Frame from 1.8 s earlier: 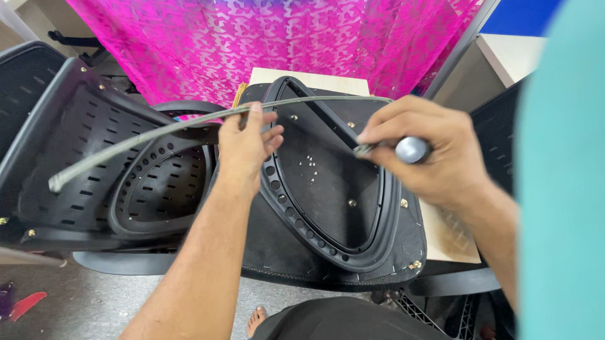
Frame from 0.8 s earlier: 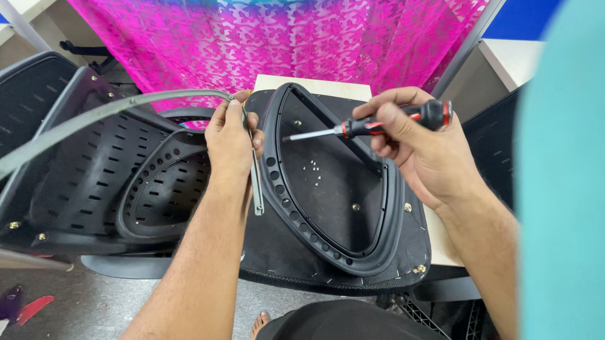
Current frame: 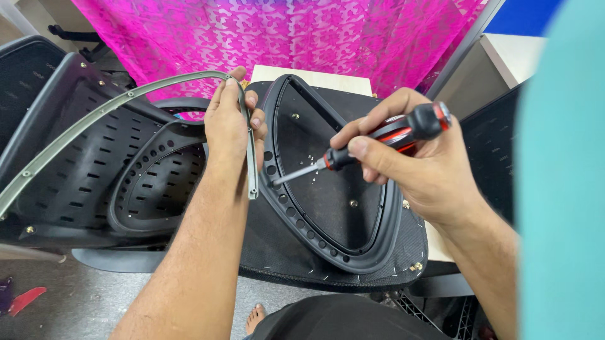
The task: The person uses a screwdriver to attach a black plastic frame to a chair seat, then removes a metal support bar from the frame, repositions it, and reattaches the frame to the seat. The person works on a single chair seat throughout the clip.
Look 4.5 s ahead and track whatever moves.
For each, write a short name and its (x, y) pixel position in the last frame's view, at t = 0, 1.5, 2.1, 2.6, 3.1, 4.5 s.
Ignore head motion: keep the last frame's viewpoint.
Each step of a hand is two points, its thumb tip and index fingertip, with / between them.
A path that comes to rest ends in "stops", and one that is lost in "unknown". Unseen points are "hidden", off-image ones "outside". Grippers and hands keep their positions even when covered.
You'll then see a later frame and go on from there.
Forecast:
grey curved trim strip: (156, 85) (181, 95) (210, 112) (232, 109) (294, 89) (335, 159)
red and black screwdriver: (364, 149) (378, 103) (419, 101) (424, 97) (446, 95) (376, 176)
left hand: (229, 81)/(243, 70) (280, 115)/(300, 113) (321, 155)/(340, 140) (341, 178)/(358, 169) (350, 203)/(364, 205) (317, 161)/(339, 158)
right hand: (361, 134)/(371, 120) (374, 96)/(393, 84) (416, 87)/(437, 74) (416, 80)/(436, 65) (474, 43)/(476, 47) (376, 132)/(372, 132)

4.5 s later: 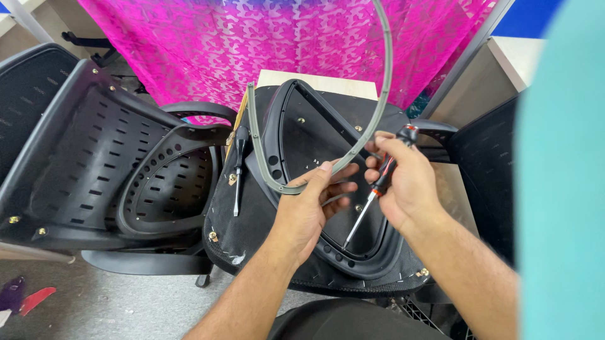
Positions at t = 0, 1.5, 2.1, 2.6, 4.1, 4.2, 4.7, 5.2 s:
grey curved trim strip: (342, 162) (311, 139) (315, 133) (315, 130) (295, 127) (291, 123) (272, 118) (289, 118)
red and black screwdriver: (383, 179) (410, 102) (404, 112) (405, 103) (384, 102) (379, 98) (353, 86) (376, 84)
left hand: (324, 165)/(346, 162) (300, 143)/(316, 131) (303, 138)/(319, 125) (301, 136)/(315, 124) (276, 139)/(295, 124) (273, 140)/(291, 124) (257, 130)/(275, 115) (271, 129)/(290, 114)
right hand: (384, 135)/(379, 136) (442, 87)/(434, 84) (452, 86)/(436, 84) (432, 94)/(436, 84) (421, 85)/(421, 82) (412, 84)/(414, 76) (392, 56)/(392, 60) (414, 61)/(414, 60)

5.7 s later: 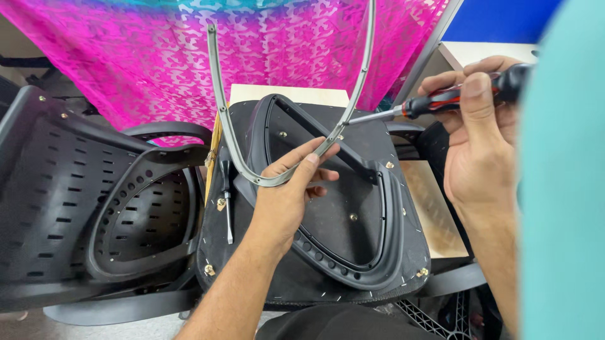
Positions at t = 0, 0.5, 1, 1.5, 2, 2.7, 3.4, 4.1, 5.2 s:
grey curved trim strip: (333, 138) (355, 151) (335, 184) (252, 192) (249, 188) (252, 190) (242, 186) (268, 165) (345, 53)
red and black screwdriver: (440, 101) (462, 110) (445, 162) (391, 185) (451, 122) (455, 120) (470, 119) (479, 131) (468, 211)
left hand: (313, 155)/(327, 139) (337, 162)/(352, 148) (308, 189)/(325, 182) (338, 163)/(349, 156) (331, 158)/(346, 151) (335, 160)/(347, 151) (329, 159)/(344, 152) (330, 169)/(345, 177) (237, 108)/(234, 102)
right hand: (485, 80)/(482, 77) (495, 87)/(489, 83) (419, 126)/(434, 116) (379, 144)/(383, 143) (493, 104)/(478, 103) (464, 106)/(474, 101) (474, 106)/(487, 104) (442, 134)/(452, 118) (432, 176)/(427, 186)

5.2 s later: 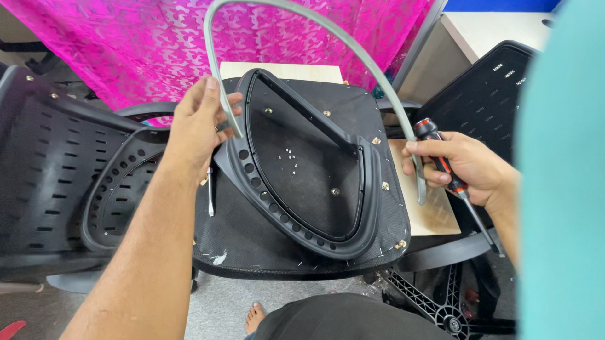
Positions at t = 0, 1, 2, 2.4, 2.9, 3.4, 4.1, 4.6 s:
grey curved trim strip: (317, 18) (263, 169) (287, 209) (288, 208) (285, 206) (282, 200) stops
red and black screwdriver: (452, 179) (385, 162) (374, 173) (374, 173) (372, 174) (373, 173) (423, 166) (388, 171)
left hand: (211, 82)/(213, 78) (294, 173)/(299, 170) (284, 199)/(242, 157) (282, 191)/(248, 153) (277, 189)/(246, 150) (272, 181)/(251, 162) (359, 205)/(348, 204) (363, 202)/(356, 205)
right hand: (416, 145)/(411, 156) (354, 154)/(351, 153) (358, 187)/(372, 170) (361, 186)/(370, 165) (358, 183)/(366, 165) (360, 184)/(367, 165) (406, 142)/(400, 117) (386, 178)/(377, 157)

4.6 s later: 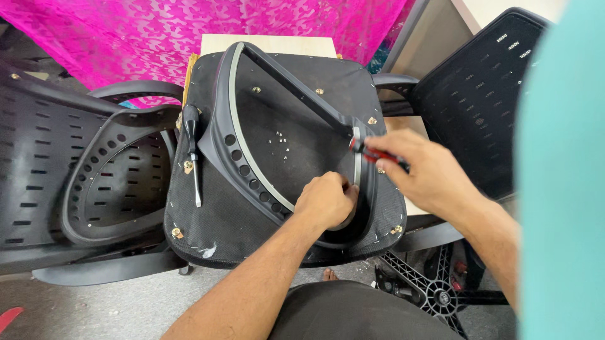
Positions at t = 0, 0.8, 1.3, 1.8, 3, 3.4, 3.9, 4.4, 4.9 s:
grey curved trim strip: (268, 185) (295, 211) (296, 212) (295, 214) (293, 212) (293, 212) (257, 174) stops
red and black screwdriver: (383, 156) (363, 210) (342, 228) (385, 139) (383, 175) (379, 186) (290, 178) (277, 113) (252, 42)
left hand: (355, 188)/(348, 190) (288, 204)/(281, 198) (290, 205)/(282, 199) (289, 205)/(282, 199) (289, 209)/(276, 196) (289, 207)/(276, 195) (258, 150)/(253, 126) (254, 142)/(242, 104) (254, 140)/(240, 102)
right hand: (381, 163)/(371, 141) (365, 224)/(350, 199) (352, 237)/(331, 212) (388, 149)/(384, 126) (384, 184)/(373, 160) (380, 193)/(371, 170) (298, 187)/(285, 162) (284, 126)/(276, 96) (258, 57)/(250, 31)

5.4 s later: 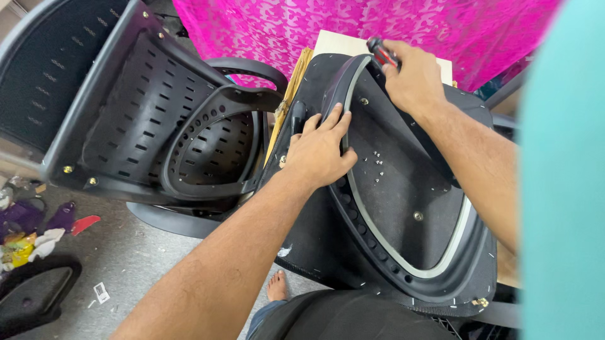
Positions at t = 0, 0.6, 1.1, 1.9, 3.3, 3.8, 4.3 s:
grey curved trim strip: (356, 196) (356, 196) (351, 198) (542, 206) hidden hidden hidden
red and black screwdriver: (384, 57) (508, 227) (523, 207) (545, 226) (565, 215) (585, 200) (575, 191)
black plastic armrest frame: (347, 201) (333, 188) (341, 201) (517, 253) (432, 231) stops
small silver screw: hidden hidden hidden hidden hidden (372, 157) (445, 174)
left hand: (348, 155)/(345, 115) (412, 234)/(408, 212) (459, 206)/(449, 219) (470, 106)/(514, 113) (368, 182)/(366, 175) (390, 176)/(389, 175) (437, 174)/(441, 174)
right hand: (387, 67)/(388, 39) (488, 196)/(494, 206) (489, 189)/(482, 184) (533, 186)/(515, 185) (599, 198)/(585, 185) outside outside

